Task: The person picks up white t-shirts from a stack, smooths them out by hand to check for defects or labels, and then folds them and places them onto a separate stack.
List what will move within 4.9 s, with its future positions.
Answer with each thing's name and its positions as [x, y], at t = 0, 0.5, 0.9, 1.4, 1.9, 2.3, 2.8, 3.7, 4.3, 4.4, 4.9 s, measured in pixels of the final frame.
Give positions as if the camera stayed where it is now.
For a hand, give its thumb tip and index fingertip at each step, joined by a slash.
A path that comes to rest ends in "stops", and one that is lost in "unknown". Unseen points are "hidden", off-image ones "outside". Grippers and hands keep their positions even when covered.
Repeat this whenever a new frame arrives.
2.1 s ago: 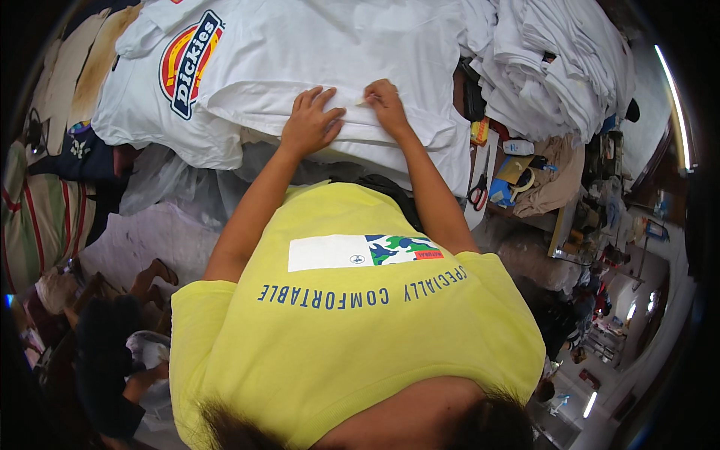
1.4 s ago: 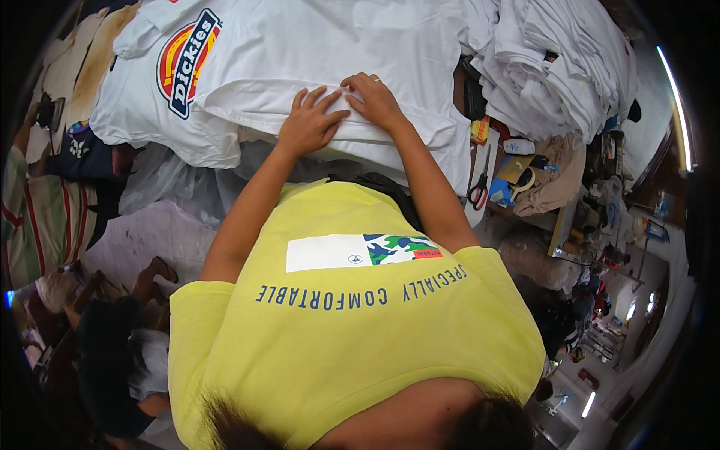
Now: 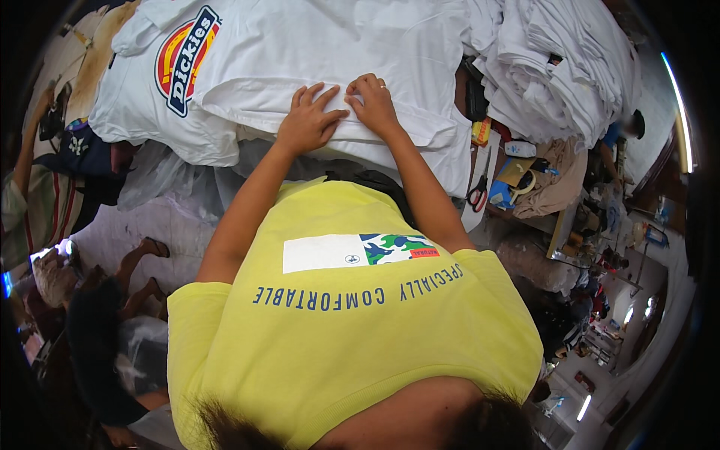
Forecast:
small piece of masking tape: [350, 98] [349, 89] [349, 88] [349, 98] [362, 85] [349, 99] [349, 92] [352, 96] [349, 91] stops
right hand: [350, 98]/[352, 88] [349, 97]/[350, 83] [349, 95]/[351, 82] [354, 93]/[354, 90] [366, 82]/[366, 78] [353, 94]/[355, 88] [350, 100]/[351, 85] [358, 87]/[359, 82] [347, 98]/[351, 87] stops

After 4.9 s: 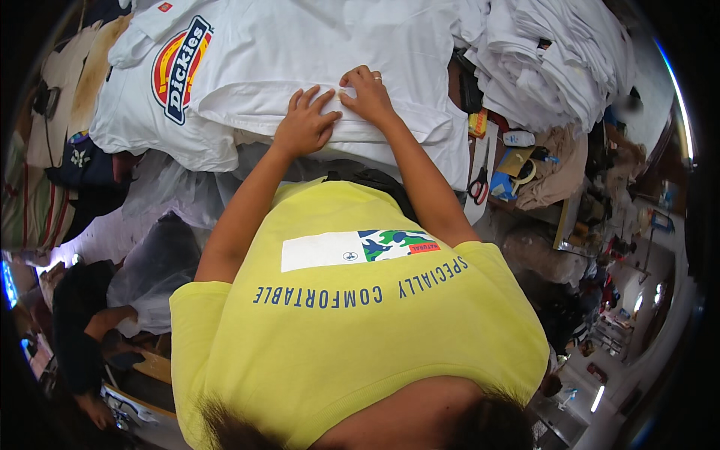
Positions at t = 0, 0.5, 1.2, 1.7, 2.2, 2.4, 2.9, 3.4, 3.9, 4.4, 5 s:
small piece of masking tape: [343, 90] [339, 90] [369, 77] [347, 96] [346, 94] [351, 91] [342, 91] [341, 89] [342, 89] [348, 96] [339, 94]
right hand: [343, 97]/[346, 85] [342, 97]/[341, 87] [371, 76]/[373, 75] [346, 100]/[351, 91] [352, 89]/[352, 81] [355, 85]/[357, 78] [345, 94]/[345, 85] [343, 97]/[343, 81] [343, 100]/[344, 83] [347, 91]/[348, 87] [342, 97]/[340, 90]

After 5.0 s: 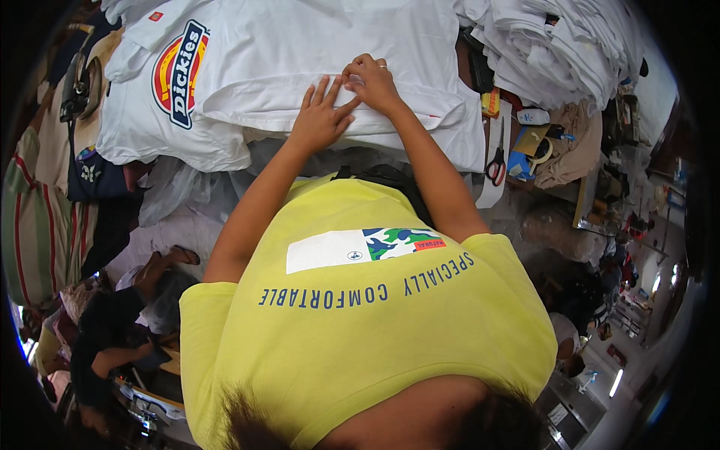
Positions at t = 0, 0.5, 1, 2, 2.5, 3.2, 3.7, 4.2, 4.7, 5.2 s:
white Dickies t-shirt: [333, 45] [333, 45] [333, 45] [333, 45] [333, 45] [333, 45] [333, 45] [333, 45] [365, 43] [373, 7]
small piece of masking tape: [347, 82] [347, 80] [348, 79] [371, 64] [374, 67] [368, 71] [354, 82] [353, 85] hidden hidden
left hand: [352, 117]/[359, 99] [352, 116]/[360, 99] [352, 116]/[361, 98] [354, 117]/[363, 98] [352, 116]/[347, 88] [351, 115]/[346, 89] [350, 117]/[341, 98] [348, 114]/[339, 95] [347, 96]/[343, 96] [380, 77]/[378, 61]
right hand: [349, 85]/[347, 78] [351, 87]/[349, 74] [351, 85]/[349, 69] [370, 63]/[372, 62] [379, 65]/[379, 65] [372, 70]/[374, 68] [352, 88]/[357, 71] [369, 78]/[368, 66] [348, 121]/[338, 107] [368, 17]/outside

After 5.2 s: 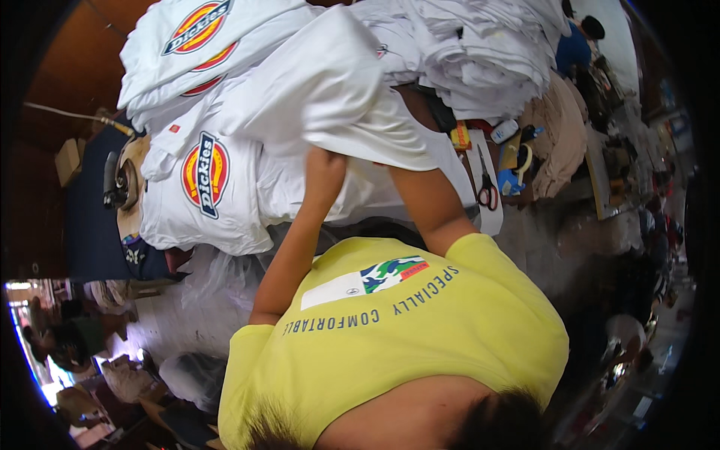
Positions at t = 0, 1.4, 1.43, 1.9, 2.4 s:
white Dickies t-shirt: [326, 96] [332, 179] [343, 197] [294, 121] [248, 44]
left hand: [343, 149]/[341, 138] [341, 228]/[346, 181] [310, 211]/[320, 173] [110, 137]/[100, 118] [54, 192]/[48, 148]
right hand: [314, 108]/[303, 88] [354, 177]/[342, 170] [367, 177]/[352, 168] [465, 46]/[446, 19] outside

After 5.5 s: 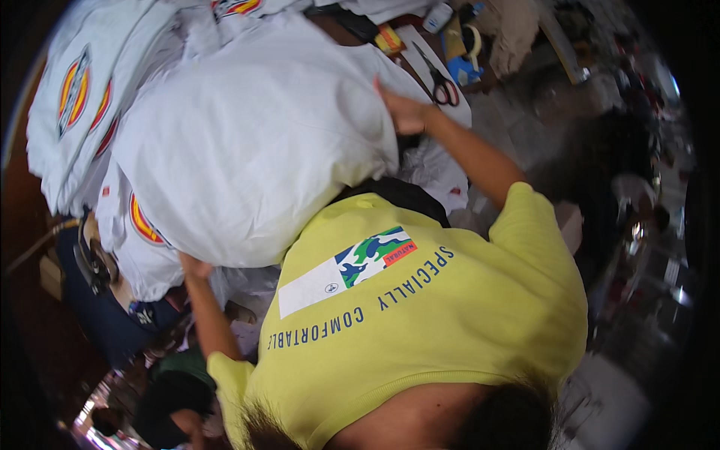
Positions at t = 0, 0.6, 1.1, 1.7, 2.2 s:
white Dickies t-shirt: [257, 141] [339, 122] [408, 150] [497, 198] [441, 160]
left hand: [186, 236]/[191, 219] [83, 203]/[81, 187] [297, 41]/[318, 18] [399, 209]/[415, 198] [298, 214]/[300, 202]
right hand: [375, 79]/[347, 106] [535, 107]/[540, 89] [578, 204]/[571, 183] [551, 204]/[554, 197] [406, 192]/[409, 181]

